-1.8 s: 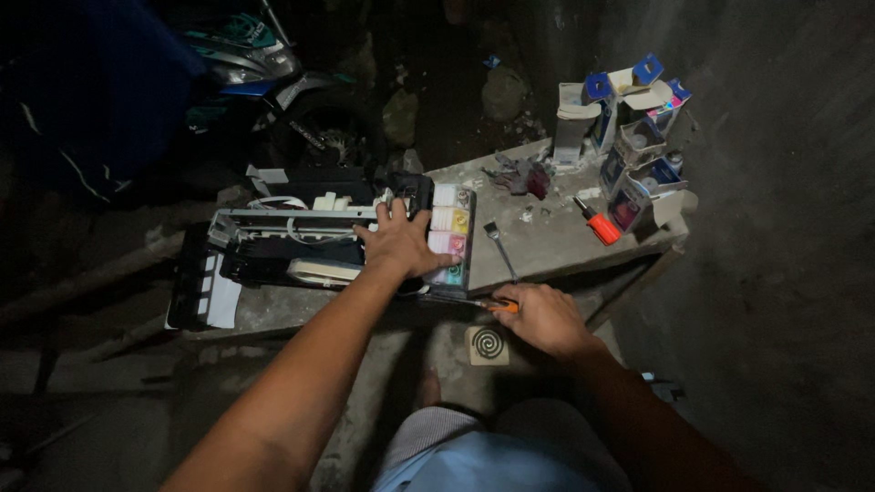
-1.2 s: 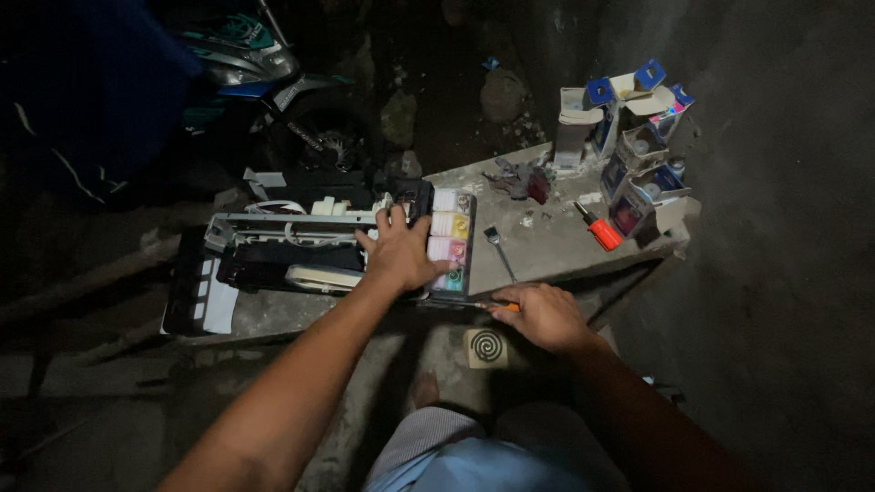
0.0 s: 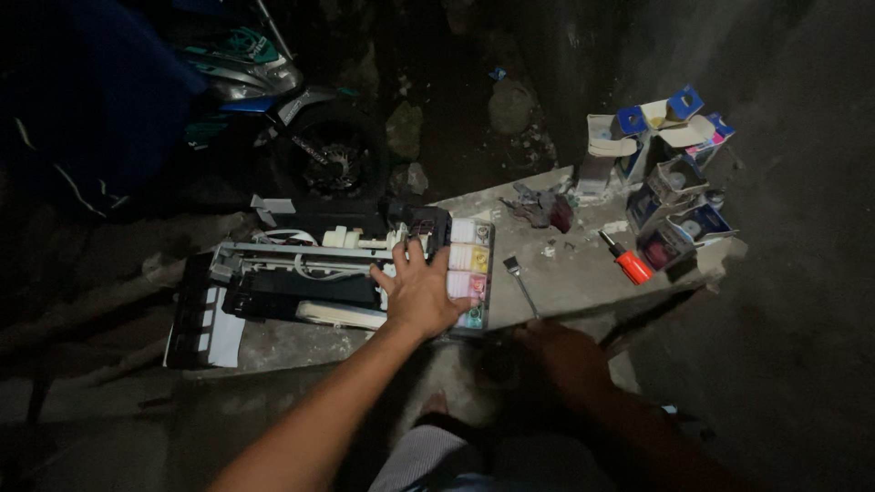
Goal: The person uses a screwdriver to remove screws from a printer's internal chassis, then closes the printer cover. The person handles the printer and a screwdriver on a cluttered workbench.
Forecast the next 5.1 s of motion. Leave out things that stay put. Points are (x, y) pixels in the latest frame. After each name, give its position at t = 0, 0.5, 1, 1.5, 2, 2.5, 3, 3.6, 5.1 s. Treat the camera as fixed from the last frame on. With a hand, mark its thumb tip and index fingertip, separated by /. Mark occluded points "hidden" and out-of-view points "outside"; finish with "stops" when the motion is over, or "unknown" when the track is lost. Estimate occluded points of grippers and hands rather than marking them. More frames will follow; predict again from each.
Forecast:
long orange-handled screwdriver: (528, 325) (549, 302) (568, 282) (574, 299) (560, 277) stops
printer chassis with ink tanks: (349, 271) (349, 266) (347, 275) (332, 289) (351, 284) (355, 285) (352, 294) (356, 300) (345, 287)
left hand: (475, 308)/(447, 252) (473, 308)/(445, 252) (476, 312)/(446, 252) (399, 273)/(385, 244) (254, 273)/(240, 260) (254, 287)/(236, 280) (252, 320)/(240, 325) (245, 327)/(241, 325) (251, 302)/(245, 298)
right hand: (529, 355)/(517, 334) (522, 357)/(518, 338) (573, 299)/(579, 269) (531, 284)/(549, 266) (496, 280)/(514, 265) (487, 265)/(500, 257) (496, 251)/(503, 242) (492, 263)/(500, 264) (489, 240)/(513, 216)

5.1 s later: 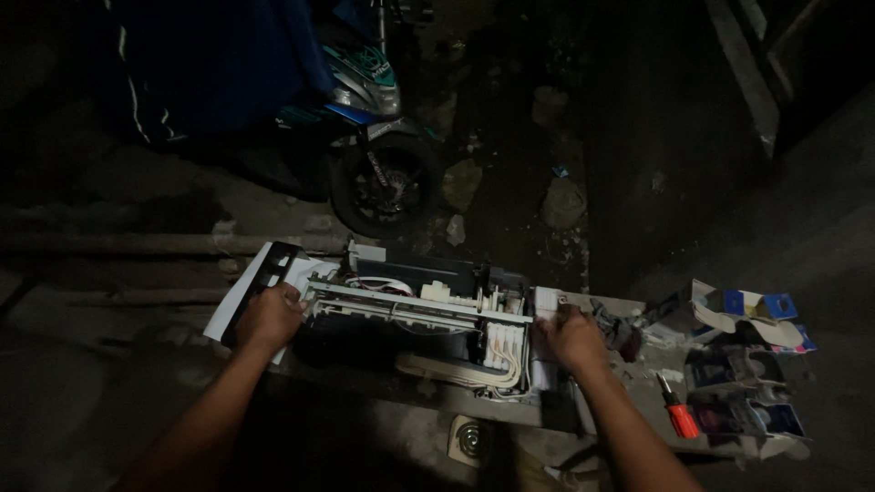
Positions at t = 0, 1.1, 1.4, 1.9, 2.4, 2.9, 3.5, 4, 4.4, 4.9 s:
printer chassis with ink tanks: (417, 325) (434, 334) (419, 318) (388, 325) (429, 337) (417, 336) (398, 341) (406, 356) stops
black printer cover with white label: outside outside outside outside outside outside outside (532, 480) (455, 395) (463, 375)
left hand: (304, 305)/(296, 298) (352, 297)/(359, 288) (346, 298)/(347, 286) (485, 353)/(489, 305) (504, 368)/(503, 315) (510, 369)/(507, 311) (505, 371)/(505, 322) (462, 394)/(443, 334) (341, 345)/(359, 315) (336, 343)/(342, 340)
right hand: (543, 323)/(567, 308) (547, 328)/(552, 317) (543, 330)/(543, 316) (507, 348)/(506, 323) outside outside outside (550, 364)/(550, 357) (425, 304)/(435, 299) (640, 342)/(640, 343)

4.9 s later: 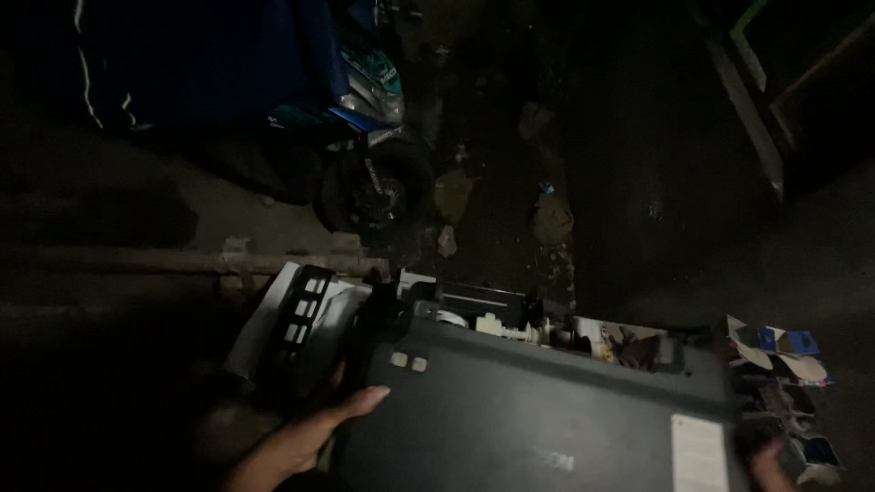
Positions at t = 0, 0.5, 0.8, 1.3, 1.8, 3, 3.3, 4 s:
black printer cover with white label: (533, 424) (550, 428) (483, 374) (522, 319) (507, 275) (496, 341) (486, 339) (484, 338)
left hand: (370, 388)/(361, 377) (340, 368)/(326, 377) (318, 336)/(302, 353) (382, 233)/(354, 246) (368, 199)/(367, 253) (379, 280)/(383, 275) (378, 292)/(354, 292) (378, 286)/(343, 292)
right hand: (718, 379)/(703, 376) (657, 335)/(643, 351) (634, 317)/(623, 346) (679, 298)/(676, 319) (675, 287)/(666, 283) (653, 349)/(635, 348) (634, 329)/(602, 342) (624, 316)/(600, 330)

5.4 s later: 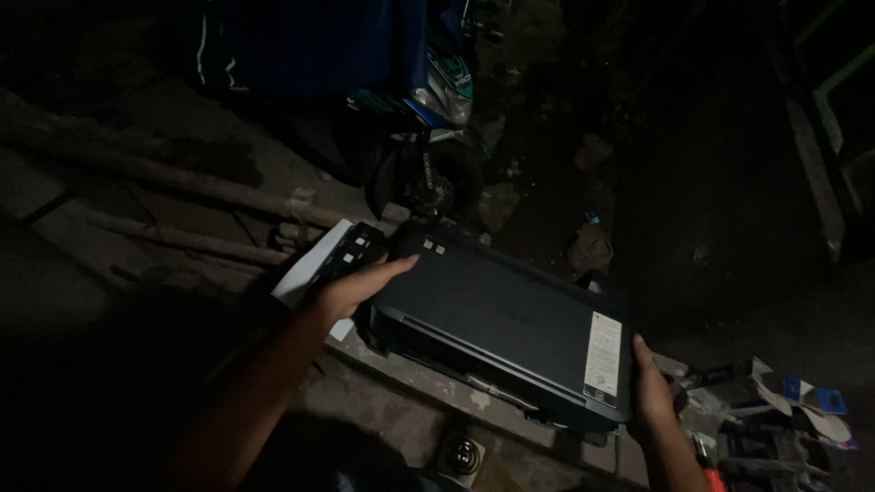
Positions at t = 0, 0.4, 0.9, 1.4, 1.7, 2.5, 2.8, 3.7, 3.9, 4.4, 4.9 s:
black printer cover with white label: (503, 325) (498, 332) (498, 327) (470, 322) (468, 316) (459, 323) (437, 328) (448, 328) (459, 362) (474, 356) (478, 359)
left hand: (417, 260)/(388, 255) (408, 268)/(380, 258) (401, 263)/(389, 271) (359, 343)/(382, 269) (359, 274)/(344, 280) (323, 350)/(341, 294) (312, 308)/(304, 310) (346, 276)/(339, 289) (378, 274)/(372, 284) (383, 280)/(387, 278) (375, 302)/(375, 306)
right hand: (641, 337)/(629, 358) (635, 337)/(623, 365) (636, 335)/(615, 351) (614, 331)/(588, 353) (604, 361)/(594, 367) (601, 374)/(595, 378) (609, 405)/(595, 406) (561, 315)/(585, 315) (564, 341)/(603, 355) (577, 347)/(619, 356) (585, 342)/(626, 357)

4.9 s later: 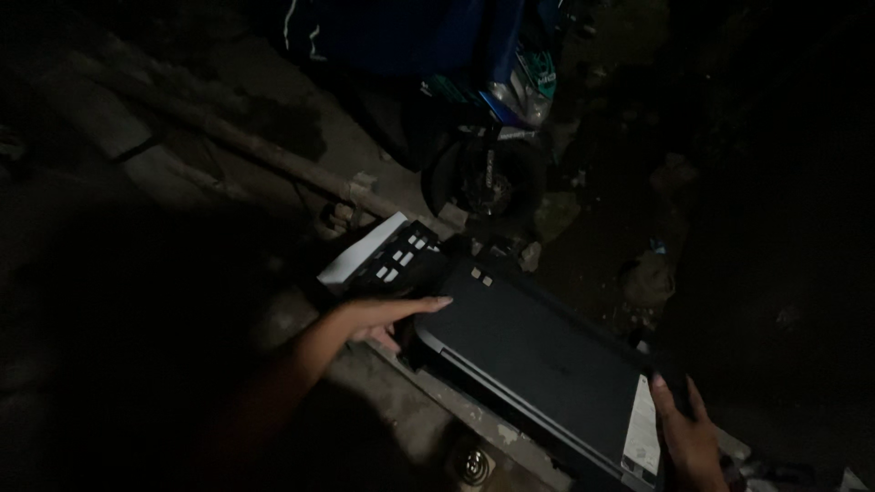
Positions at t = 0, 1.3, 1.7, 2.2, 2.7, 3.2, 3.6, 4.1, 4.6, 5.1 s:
black printer cover with white label: (536, 372) (529, 355) (513, 343) (501, 337) (501, 336) (498, 341) (503, 347) (505, 350) (530, 335) (525, 345)
left hand: (440, 302)/(432, 300) (416, 306)/(398, 316) (393, 340)/(389, 313) (383, 366)/(393, 315) (377, 366)/(390, 317) (503, 323)/(486, 277) (615, 279)/(583, 269) (631, 300)/(604, 316) (644, 305)/(623, 323) (628, 311)/(593, 318)
right hand: (655, 373)/(694, 392) (650, 371)/(677, 391) (640, 361)/(659, 377) (626, 338)/(649, 352) (628, 344)/(640, 363) (614, 357)/(621, 365) (626, 364)/(629, 375) (642, 419)/(620, 419) (620, 376)/(626, 391) (629, 413)/(621, 420)

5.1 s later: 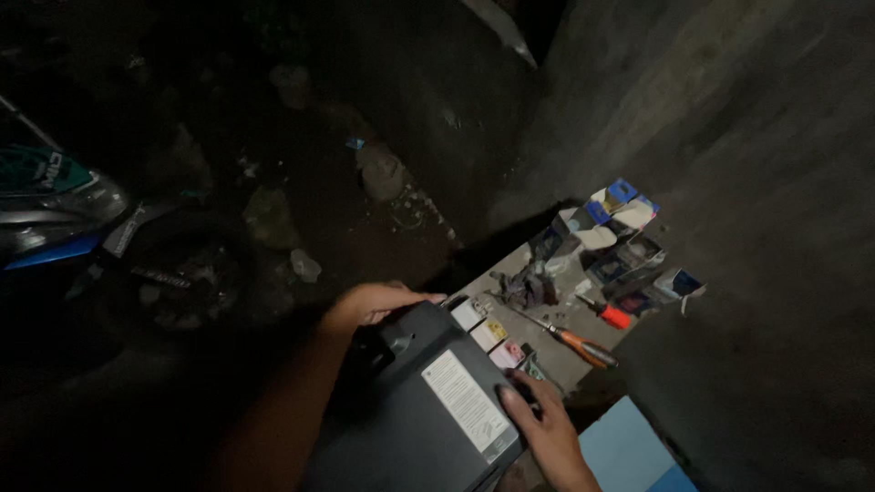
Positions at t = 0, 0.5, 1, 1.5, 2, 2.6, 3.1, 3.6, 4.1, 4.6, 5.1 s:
black printer cover with white label: (396, 417) (388, 410) (383, 411) (391, 413) (394, 405) (392, 410) (391, 405) (397, 395) (402, 391) (405, 383) (388, 383)
left hand: (443, 302)/(431, 321) (436, 289)/(432, 311) (439, 291)/(442, 302) (443, 293)/(443, 304) (448, 295)/(435, 304) (448, 295)/(438, 299) (446, 296)/(432, 305) (439, 297)/(422, 305) (434, 295)/(419, 305) (440, 291)/(429, 301) (433, 293)/(420, 296)
right hand: (510, 389)/(516, 382) (509, 415)/(521, 397) (500, 444)/(521, 403) (502, 442)/(512, 408) (490, 439)/(510, 407) (488, 440)/(508, 406) (482, 447)/(514, 411) (479, 449)/(503, 417) (484, 453)/(509, 417) (478, 449)/(499, 425) (440, 455)/(477, 427)

